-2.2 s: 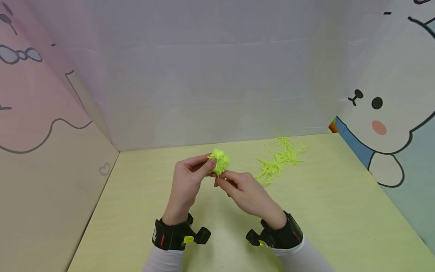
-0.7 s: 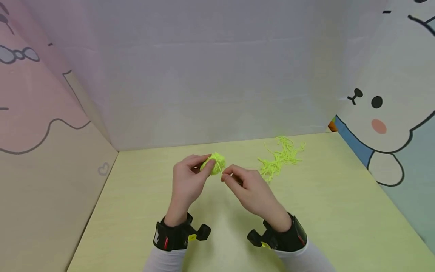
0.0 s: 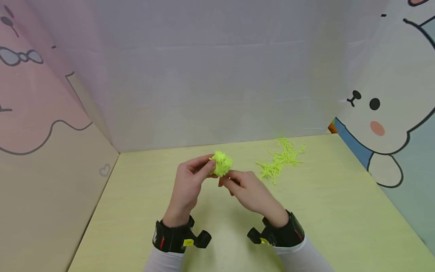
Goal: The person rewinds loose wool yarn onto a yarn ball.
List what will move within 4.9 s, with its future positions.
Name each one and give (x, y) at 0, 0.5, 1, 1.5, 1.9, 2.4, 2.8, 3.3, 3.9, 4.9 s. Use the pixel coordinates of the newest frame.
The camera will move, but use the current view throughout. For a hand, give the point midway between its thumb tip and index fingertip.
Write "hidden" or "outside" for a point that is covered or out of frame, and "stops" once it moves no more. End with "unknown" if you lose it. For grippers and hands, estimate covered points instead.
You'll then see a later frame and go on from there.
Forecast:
neon yellow yarn ball: (221, 164) (223, 182) (219, 171) (222, 166) (222, 164) (224, 180) (224, 190) (220, 181) (218, 165) (221, 183)
left hand: (216, 160) (223, 178) (220, 168) (219, 162) (217, 160) (221, 174) (223, 185) (220, 176) (214, 159) (222, 177)
right hand: (220, 182) (234, 174) (226, 179) (220, 184) (218, 185) (229, 180) (232, 179) (231, 176) (215, 188) (234, 175)

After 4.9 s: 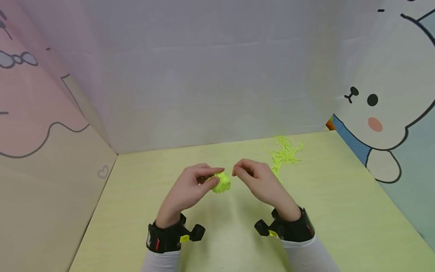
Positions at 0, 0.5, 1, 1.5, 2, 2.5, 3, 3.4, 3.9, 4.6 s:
neon yellow yarn ball: (220, 182) (214, 168) (213, 160) (221, 183) (216, 180) (213, 162) (223, 171) (222, 188) (215, 172) (224, 169)
left hand: (221, 176) (214, 161) (208, 154) (220, 176) (219, 175) (211, 157) (218, 165) (222, 181) (215, 165) (222, 166)
right hand: (233, 173) (228, 179) (218, 187) (224, 181) (231, 177) (220, 186) (222, 184) (228, 179) (225, 181) (223, 189)

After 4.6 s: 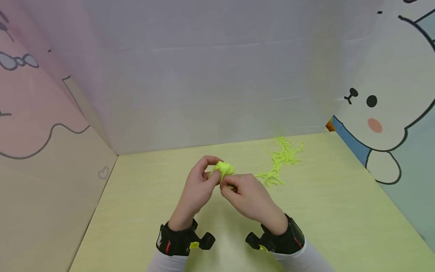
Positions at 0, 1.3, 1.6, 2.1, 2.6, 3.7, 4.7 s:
neon yellow yarn ball: (223, 170) (218, 175) (220, 192) (216, 176) (211, 165) (217, 187) (206, 161)
left hand: (221, 167) (213, 168) (221, 183) (218, 171) (211, 158) (220, 181) (204, 154)
right hand: (223, 190) (222, 182) (228, 179) (224, 180) (217, 188) (227, 176) (218, 188)

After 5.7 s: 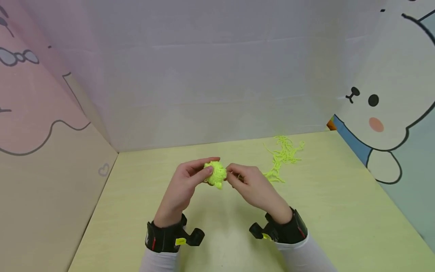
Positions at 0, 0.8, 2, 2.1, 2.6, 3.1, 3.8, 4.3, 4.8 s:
neon yellow yarn ball: (215, 174) (215, 180) (209, 163) (210, 165) (213, 182) (215, 189) (207, 162) (200, 155) (213, 158)
left hand: (216, 165) (220, 175) (207, 156) (207, 157) (216, 176) (219, 182) (209, 158) (199, 149) (215, 157)
right hand: (225, 178) (228, 172) (216, 184) (217, 183) (221, 179) (223, 178) (221, 181) (220, 184) (229, 172)

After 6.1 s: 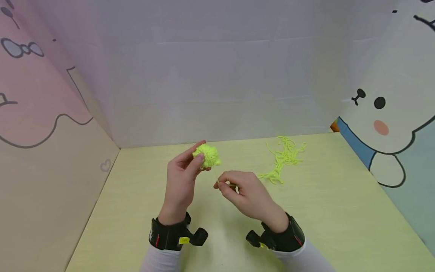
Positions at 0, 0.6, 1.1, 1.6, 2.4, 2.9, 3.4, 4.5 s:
neon yellow yarn ball: (207, 156) (214, 188) (220, 191) (213, 169) (215, 169) (220, 187) (217, 176) (218, 163)
left hand: (204, 149) (220, 178) (223, 180) (215, 160) (216, 161) (224, 177) (222, 172) (218, 152)
right hand: (218, 188) (223, 181) (224, 178) (219, 181) (220, 181) (225, 176) (226, 173) (222, 180)

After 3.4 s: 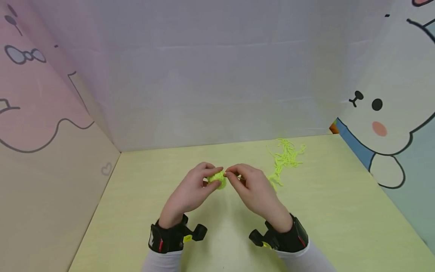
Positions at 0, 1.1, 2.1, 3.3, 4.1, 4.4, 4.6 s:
neon yellow yarn ball: (217, 180) (216, 167) (223, 187) (212, 157) (220, 175) (222, 182) (224, 185)
loose neon yellow yarn: (284, 159) (284, 160) (284, 160) (280, 168) stops
left hand: (221, 175) (216, 156) (228, 181) (212, 150) (223, 162) (227, 169) (229, 175)
right hand: (225, 176) (220, 183) (230, 178) (221, 187) (228, 180) (233, 176) (235, 173)

